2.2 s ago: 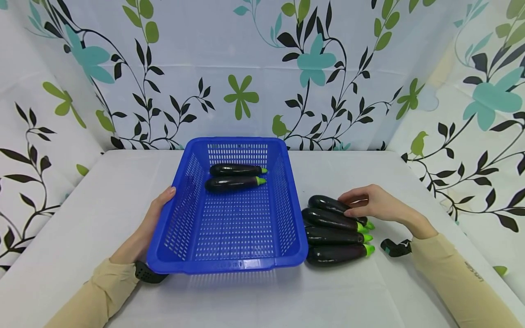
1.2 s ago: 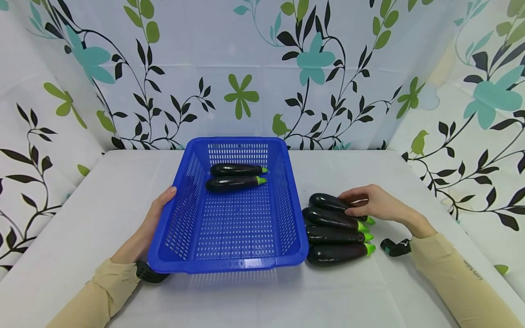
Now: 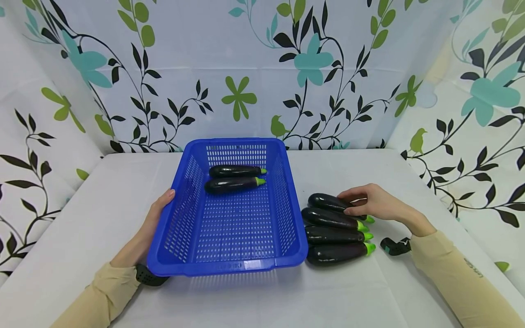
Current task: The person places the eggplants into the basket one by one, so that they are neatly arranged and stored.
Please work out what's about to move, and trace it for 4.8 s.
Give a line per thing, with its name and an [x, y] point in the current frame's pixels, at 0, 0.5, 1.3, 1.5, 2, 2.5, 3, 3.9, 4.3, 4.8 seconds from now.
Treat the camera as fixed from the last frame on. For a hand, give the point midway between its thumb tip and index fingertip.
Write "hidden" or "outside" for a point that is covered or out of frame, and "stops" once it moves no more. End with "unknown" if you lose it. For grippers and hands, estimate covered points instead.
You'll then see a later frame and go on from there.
dark purple eggplant: [336, 205] [336, 204] [336, 199] [335, 195] [330, 187] [327, 177] [316, 172] [285, 173] [277, 173] [267, 172]
right hand: [336, 205] [336, 204] [337, 199] [336, 195] [332, 187] [330, 178] [318, 172] [289, 172] [279, 173] [268, 172]

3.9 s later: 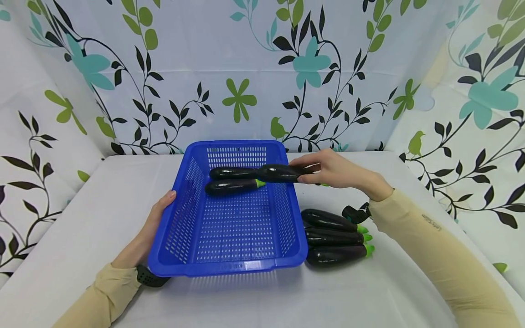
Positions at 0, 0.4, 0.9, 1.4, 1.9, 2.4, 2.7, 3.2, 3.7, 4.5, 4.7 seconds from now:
dark purple eggplant: [285, 174] [277, 174] [267, 174] [252, 172] [241, 172] [237, 169] [230, 170] [222, 180] [219, 188] [225, 198] [227, 198]
right hand: [289, 174] [279, 174] [269, 173] [252, 172] [241, 171] [237, 168] [230, 169] [220, 179] [217, 187] [223, 195] [224, 196]

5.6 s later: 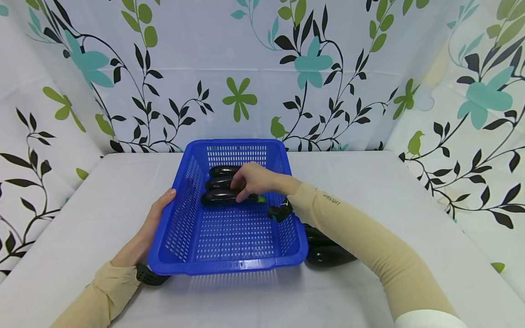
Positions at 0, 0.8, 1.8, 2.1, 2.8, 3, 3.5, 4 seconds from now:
right hand: [230, 195] [231, 191] [230, 190] [230, 189] [226, 184] [224, 180] [230, 169] [239, 166]

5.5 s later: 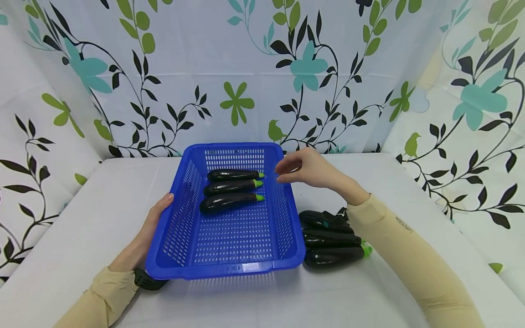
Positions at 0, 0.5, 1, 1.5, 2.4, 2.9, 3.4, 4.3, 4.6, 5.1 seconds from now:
right hand: [273, 175] [289, 182] [306, 193] [321, 202] [324, 211] [323, 217] stops

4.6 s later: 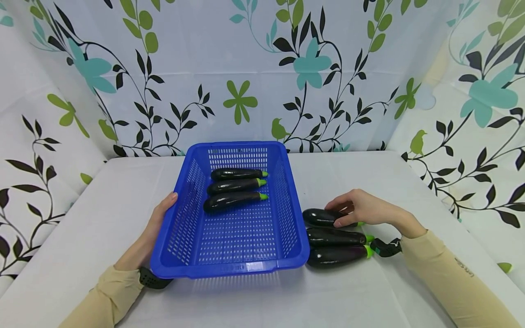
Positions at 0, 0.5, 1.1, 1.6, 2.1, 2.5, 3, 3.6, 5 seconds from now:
dark purple eggplant: [331, 219] [331, 218] [330, 217] [331, 215] [332, 213] [332, 209] [334, 204] [335, 202] [331, 197]
right hand: [325, 217] [325, 217] [325, 215] [325, 214] [326, 212] [326, 206] [329, 202] [330, 199] [328, 194]

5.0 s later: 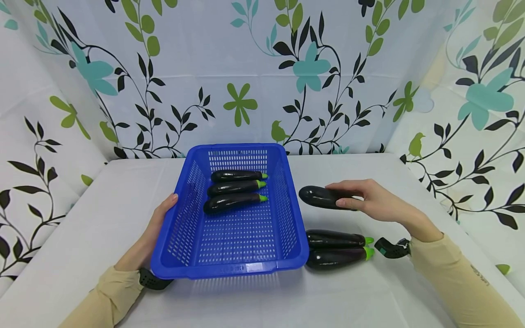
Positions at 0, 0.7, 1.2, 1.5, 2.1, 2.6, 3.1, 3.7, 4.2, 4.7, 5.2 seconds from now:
dark purple eggplant: [330, 199] [327, 199] [316, 198] [307, 196] [294, 195] [285, 194] [274, 194] [254, 193] [235, 190] [217, 200] [217, 210]
right hand: [327, 196] [324, 196] [313, 195] [303, 194] [291, 195] [282, 193] [271, 192] [253, 191] [232, 189] [213, 197] [212, 208]

